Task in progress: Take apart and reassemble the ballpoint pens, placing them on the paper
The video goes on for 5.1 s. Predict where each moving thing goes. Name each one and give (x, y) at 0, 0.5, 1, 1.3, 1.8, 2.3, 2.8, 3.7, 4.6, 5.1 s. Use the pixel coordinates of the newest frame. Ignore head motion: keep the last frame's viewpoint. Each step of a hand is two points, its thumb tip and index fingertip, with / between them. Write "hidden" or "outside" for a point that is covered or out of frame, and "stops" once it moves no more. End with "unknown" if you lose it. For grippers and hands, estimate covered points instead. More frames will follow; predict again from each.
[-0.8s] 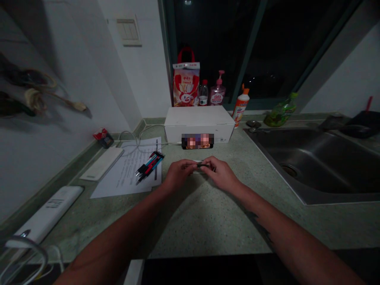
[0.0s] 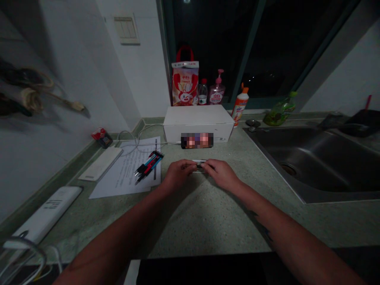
white ballpoint pen barrel: (199, 161) (199, 161) (199, 161) (199, 161) (199, 161) (203, 164) (204, 167) (209, 165) (206, 161) (207, 161)
black pen grip section: (200, 165) (203, 179) (203, 180) (203, 180) (203, 180) (203, 180) (203, 180) (203, 180) (204, 180) (186, 160)
thin pen ink refill: (198, 172) (198, 172) (198, 172) (198, 172) (198, 172) (198, 172) (198, 172) (193, 166) (196, 158) (196, 161)
left hand: (195, 167)/(196, 167) (197, 180)/(200, 179) (189, 169)/(190, 171) (187, 169)/(188, 172) (194, 169)/(195, 169) (189, 165)/(190, 167) (193, 165)/(194, 167) (183, 163)/(183, 166) (204, 182)/(204, 178) (185, 162)/(188, 161)
right hand: (202, 165)/(204, 173) (207, 172)/(206, 173) (208, 170)/(207, 173) (208, 170)/(208, 173) (204, 168)/(204, 167) (206, 164)/(203, 165) (202, 169)/(200, 167) (210, 166)/(207, 165) (209, 163)/(206, 161) (211, 162)/(207, 161)

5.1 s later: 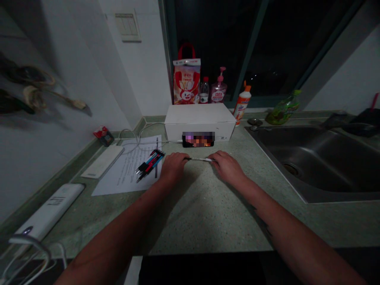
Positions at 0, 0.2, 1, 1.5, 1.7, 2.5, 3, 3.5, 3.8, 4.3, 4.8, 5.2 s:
black pen grip section: (187, 158) (187, 158) (195, 164) (193, 165) (194, 165) (196, 161) (196, 162) (197, 163) (197, 162) (198, 163) (197, 161) (205, 171)
left hand: (186, 160)/(189, 160) (186, 160)/(189, 160) (193, 167)/(195, 165) (193, 168)/(196, 166) (194, 168)/(196, 166) (194, 161)/(192, 161) (194, 162)/(192, 160) (194, 161)/(193, 161) (194, 161)/(193, 162) (194, 162)/(193, 162) (192, 162)/(192, 161) (204, 177)/(202, 176)
right hand: (212, 161)/(208, 160) (212, 161)/(208, 160) (205, 166)/(199, 165) (203, 167)/(199, 165) (203, 167)/(201, 167) (203, 163)/(202, 165) (204, 163)/(203, 165) (203, 164)/(203, 166) (204, 164)/(203, 165) (204, 163)/(203, 166) (207, 159)/(206, 158) (212, 150)/(216, 146)

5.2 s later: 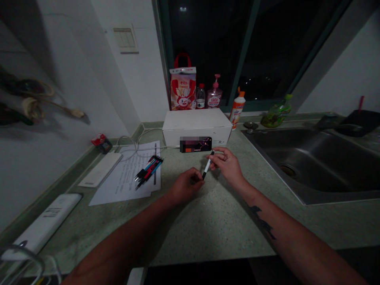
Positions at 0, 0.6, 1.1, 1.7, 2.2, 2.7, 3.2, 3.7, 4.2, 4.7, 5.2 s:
white ballpoint pen barrel: (208, 165) (207, 164) (210, 153) (220, 153) stops
black pen grip section: (204, 176) (204, 176) (208, 167) (225, 160) stops
blue ballpoint pen barrel: (154, 169) (154, 169) (154, 169) (154, 169) (154, 169) (161, 168) (167, 167) (197, 171) (199, 167) (200, 170) (201, 170)
left hand: (203, 182)/(201, 181) (203, 184)/(202, 183) (201, 177)/(201, 175) (198, 177)/(200, 173) (193, 172)/(194, 169) (156, 163)/(157, 164) (162, 168)/(163, 169) (193, 174)/(196, 171) (191, 170)/(194, 171) (192, 171)/(195, 169) (193, 172)/(195, 172)
right hand: (209, 155)/(213, 150) (208, 157)/(211, 152) (208, 161)/(207, 156) (224, 160)/(224, 156) (223, 159)/(225, 156) (220, 158)/(222, 153) (208, 166)/(206, 164) (203, 170)/(202, 174) (204, 166)/(204, 166) (203, 167)/(205, 174) (201, 172)/(200, 175)

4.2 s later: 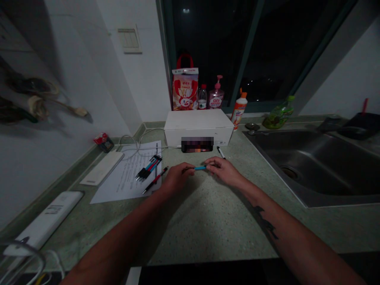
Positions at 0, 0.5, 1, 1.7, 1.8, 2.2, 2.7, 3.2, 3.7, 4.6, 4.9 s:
blue ballpoint pen barrel: (200, 168) (201, 170) (202, 171) (204, 172) (209, 170) (213, 162) (200, 172) (205, 164) (202, 170) stops
black pen grip section: (191, 169) (192, 170) (191, 171) (191, 172) (190, 170) (190, 175) (194, 186) (194, 186) (194, 186) (195, 187) (194, 176)
thin pen ink refill: hidden hidden hidden hidden (199, 170) (200, 175) (206, 186) (206, 186) (206, 186) (206, 187) (200, 177)
left hand: (192, 170)/(195, 172) (193, 172)/(196, 170) (195, 172)/(196, 172) (194, 173)/(196, 173) (193, 171)/(194, 171) (192, 175)/(195, 175) (197, 177)/(199, 172) (193, 174)/(196, 174) (194, 176)/(196, 174) (199, 187)/(197, 187) (195, 179)/(196, 179)
right hand: (206, 167)/(205, 167) (204, 168)/(206, 174) (202, 172)/(201, 176) (202, 175)/(200, 174) (204, 173)/(202, 171) (212, 163)/(207, 162) (202, 174)/(197, 174) (205, 164)/(200, 162) (204, 171)/(201, 166) (210, 164)/(208, 166) (203, 177)/(202, 178)

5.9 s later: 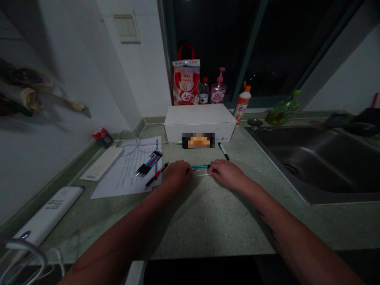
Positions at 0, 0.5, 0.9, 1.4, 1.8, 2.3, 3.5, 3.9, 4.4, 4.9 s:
black pen grip section: (193, 171) (192, 171) (200, 165) (200, 164) (201, 165) (203, 165) (206, 177) (206, 178) (205, 167) (202, 166)
left hand: (189, 170)/(191, 173) (201, 176)/(200, 165) (196, 168)/(197, 166) (195, 167)/(196, 170) (196, 166)/(196, 171) (195, 166)/(197, 170) (185, 170)/(189, 170) (186, 170)/(188, 170) (196, 169)/(197, 168) (198, 169)/(199, 168)
right hand: (213, 172)/(210, 175) (202, 174)/(195, 173) (206, 163)/(204, 166) (206, 160)/(207, 168) (204, 163)/(204, 169) (203, 168)/(202, 166) (203, 181)/(200, 177) (203, 181)/(202, 179) (204, 170)/(203, 168) (203, 167)/(202, 168)

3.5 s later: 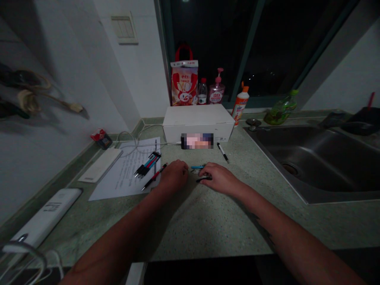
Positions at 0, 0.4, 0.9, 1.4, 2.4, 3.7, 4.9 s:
black pen grip section: (205, 178) (205, 179) (204, 168) (200, 167) (200, 166) (205, 180) (205, 182)
left hand: (184, 171)/(188, 172) (185, 171)/(187, 171) (195, 170)/(196, 169) (197, 170)/(198, 169) (195, 167)/(196, 166) (197, 179)/(200, 179) (192, 173)/(194, 175)
right hand: (202, 182)/(199, 178) (202, 182)/(201, 180) (203, 171)/(202, 169) (202, 168)/(201, 169) (203, 166)/(202, 167) (204, 168)/(205, 171) (205, 171)/(205, 174)

